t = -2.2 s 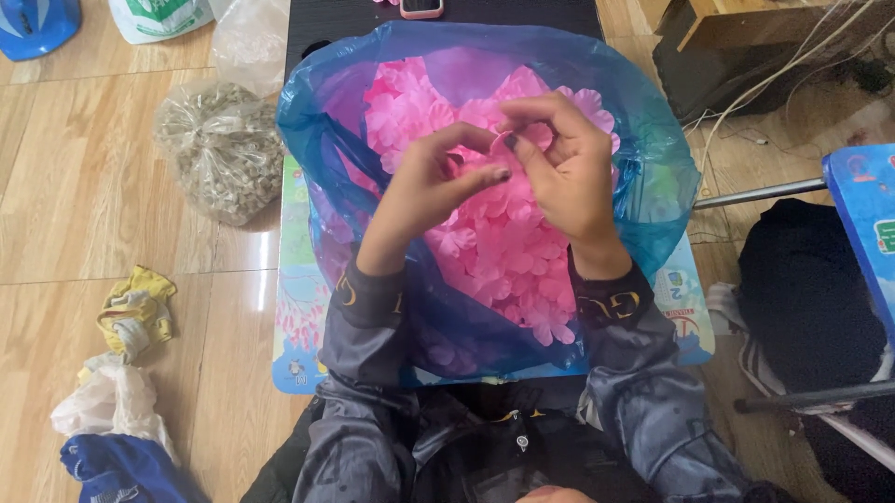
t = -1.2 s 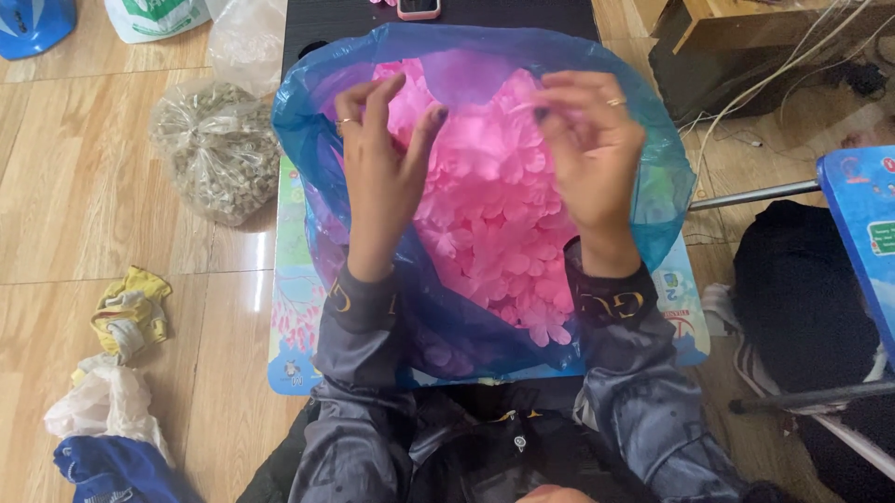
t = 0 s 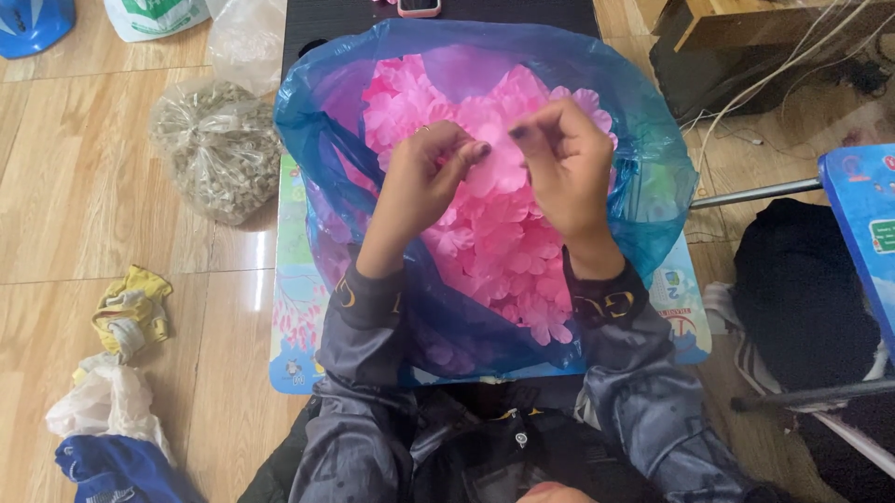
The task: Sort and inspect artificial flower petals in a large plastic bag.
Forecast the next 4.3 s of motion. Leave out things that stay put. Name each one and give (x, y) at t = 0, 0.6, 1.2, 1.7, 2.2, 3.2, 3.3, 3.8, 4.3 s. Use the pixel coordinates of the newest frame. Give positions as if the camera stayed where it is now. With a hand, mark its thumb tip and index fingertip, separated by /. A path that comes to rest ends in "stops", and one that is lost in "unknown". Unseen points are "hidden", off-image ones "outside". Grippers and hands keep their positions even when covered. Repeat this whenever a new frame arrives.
small bunch of deep pink petals: (473, 156) (358, 140) (358, 156) (368, 149) (388, 153) (426, 159) (431, 161) (449, 161) hidden
single light pink fabric flower: (501, 156) (530, 97) hidden hidden hidden hidden hidden hidden hidden
single light pink fabric flower: hidden hidden hidden hidden hidden (465, 142) (467, 141) (477, 150) (537, 128)
left hand: (487, 145)/(480, 160) (403, 118)/(388, 92) (394, 130)/(390, 119) (385, 135)/(397, 113) (409, 183)/(429, 142) (446, 150)/(423, 163) (453, 153)/(428, 168) (468, 148)/(425, 176) (443, 136)/(411, 147)
right hand: (515, 119)/(516, 129) (533, 129)/(522, 128) (559, 134)/(556, 130) (514, 148)/(495, 147) (485, 160)/(450, 143) (477, 155)/(475, 147) (476, 157)/(477, 160) (479, 162)/(472, 130) (539, 123)/(529, 123)

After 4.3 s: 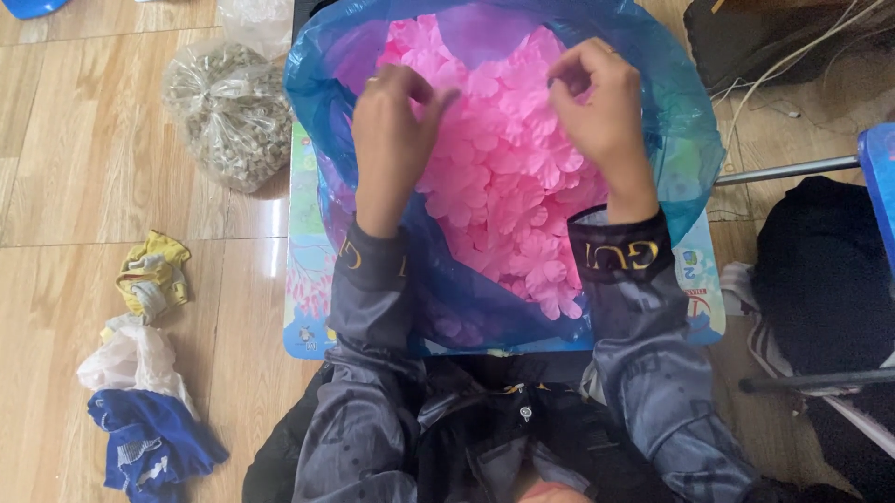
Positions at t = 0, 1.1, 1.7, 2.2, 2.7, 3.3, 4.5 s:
small bunch of deep pink petals: hidden (434, 107) (447, 112) (480, 110) (484, 120) (464, 107) (481, 95)
left hand: (458, 94)/(424, 105) (443, 90)/(471, 64) (484, 104)/(478, 115) (493, 127)/(505, 69) (510, 121)/(500, 65) (508, 103)/(493, 103) (495, 92)/(496, 84)
right hand: (562, 81)/(550, 81) (516, 167)/(514, 172) (538, 74)/(561, 109) (479, 165)/(505, 112) (514, 118)/(525, 118) (480, 129)/(493, 105) (499, 100)/(512, 83)

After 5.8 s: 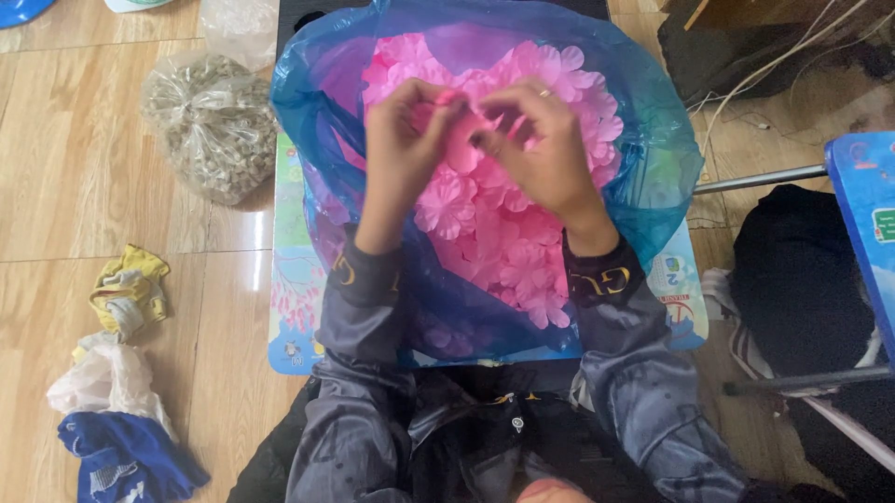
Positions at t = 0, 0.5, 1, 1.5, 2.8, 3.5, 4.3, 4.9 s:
small bunch of deep pink petals: (456, 119) (466, 110) (437, 109) (467, 119) (374, 62) (385, 98) (405, 71) (405, 71)
left hand: (461, 100)/(460, 99) (466, 97)/(476, 95) (457, 98)/(451, 108) (476, 103)/(475, 113) (372, 62)/(356, 71) (353, 90)/(353, 93) (471, 116)/(469, 130) (482, 142)/(435, 151)
right hand: (473, 132)/(479, 109) (534, 77)/(525, 88) (544, 70)/(562, 86) (475, 126)/(496, 132) (529, 72)/(511, 8) (421, 168)/(384, 112) (468, 117)/(490, 108) (494, 110)/(492, 104)

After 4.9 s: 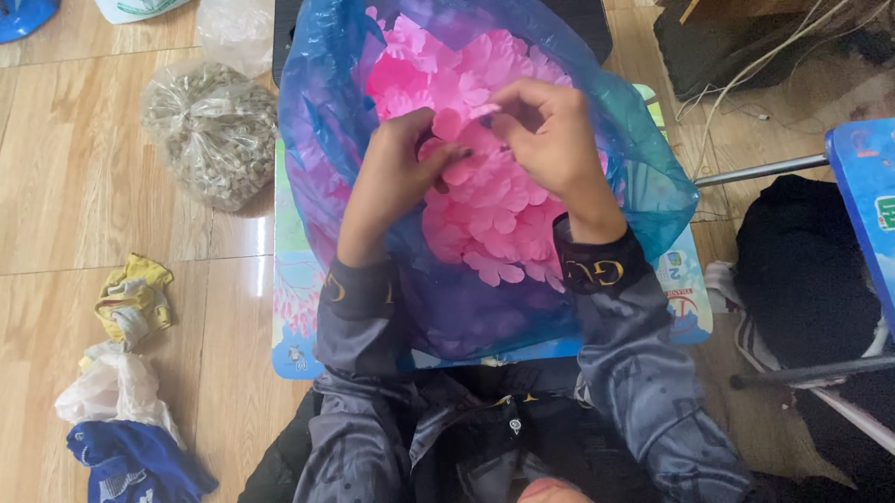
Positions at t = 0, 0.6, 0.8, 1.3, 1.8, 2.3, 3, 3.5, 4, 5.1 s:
stack of pink fabric petals: (453, 137) (444, 124) (452, 137) (447, 128) (448, 121) (428, 119) (461, 115) (458, 136) (451, 120) (429, 102)
left hand: (470, 146)/(424, 157) (465, 125)/(427, 146) (482, 150)/(439, 155) (453, 135)/(415, 153) (488, 136)/(438, 143) (451, 125)/(433, 140) (474, 132)/(446, 153) (472, 140)/(450, 150) (467, 122)/(436, 131) (441, 112)/(431, 109)
right hand: (481, 114)/(479, 108) (464, 131)/(473, 120) (458, 146)/(468, 119) (512, 85)/(503, 78) (463, 115)/(472, 119) (507, 98)/(499, 95) (489, 105)/(473, 98) (468, 154)/(471, 115) (451, 151)/(475, 111) (465, 115)/(478, 129)

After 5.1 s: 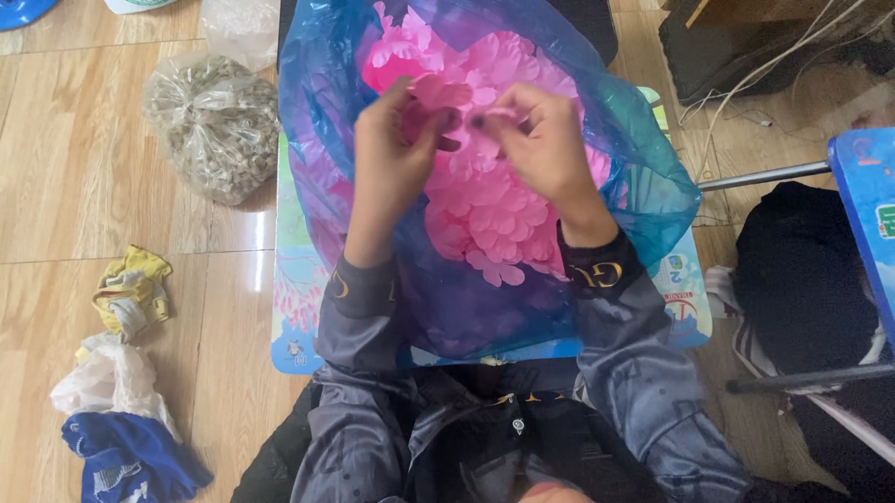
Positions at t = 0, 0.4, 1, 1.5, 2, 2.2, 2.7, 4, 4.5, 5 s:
stack of pink fabric petals: (439, 101) (436, 101) (455, 107) (451, 130) (416, 97) (419, 89) (449, 99) (463, 126) (454, 123) (467, 108)
left hand: (451, 111)/(442, 108) (429, 97)/(441, 95) (447, 117)/(452, 121) (459, 130)/(435, 125) (420, 105)/(437, 85) (433, 94)/(439, 110) (437, 119)/(466, 72) (492, 149)/(457, 157) (483, 131)/(438, 140) (463, 107)/(469, 142)
right hand: (474, 115)/(488, 129) (485, 115)/(496, 97) (485, 107)/(483, 111) (480, 120)/(487, 125) (493, 122)/(506, 110) (492, 105)/(511, 115) (500, 91)/(498, 62) (485, 113)/(492, 120) (473, 122)/(479, 103) (522, 77)/(502, 74)

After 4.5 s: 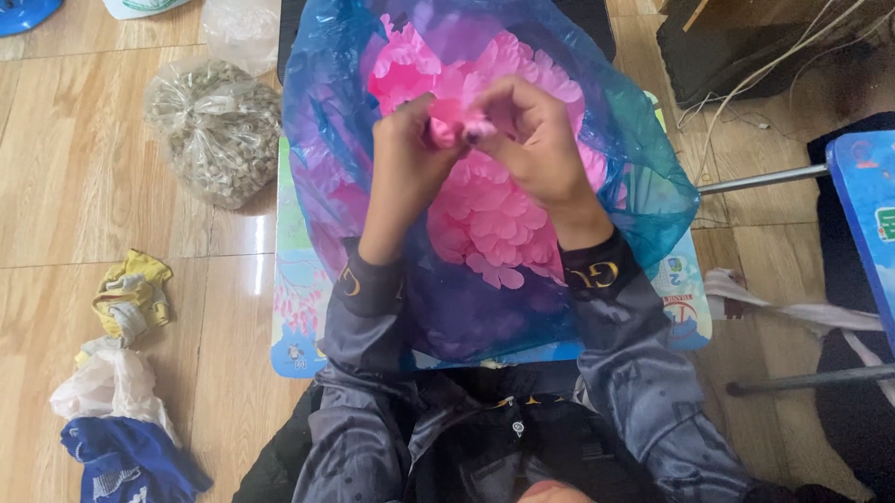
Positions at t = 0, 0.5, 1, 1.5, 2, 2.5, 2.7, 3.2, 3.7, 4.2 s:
stack of pink fabric petals: (453, 126) (465, 112) (432, 115) (439, 110) (476, 110) (429, 117) (451, 127) (469, 121) (456, 115) (452, 114)
left hand: (482, 134)/(437, 143) (461, 110)/(468, 145) (476, 117)/(411, 145) (466, 121)/(407, 152) (491, 137)/(449, 157) (453, 117)/(414, 140) (477, 124)/(426, 150) (473, 133)/(435, 160) (446, 117)/(447, 133) (461, 107)/(428, 136)
right hand: (471, 125)/(477, 106) (519, 81)/(500, 78) (535, 104)/(524, 95) (511, 79)/(524, 88) (505, 111)/(512, 129) (536, 67)/(559, 22) (497, 121)/(500, 86) (475, 136)/(484, 117) (528, 92)/(510, 92) (463, 125)/(461, 105)

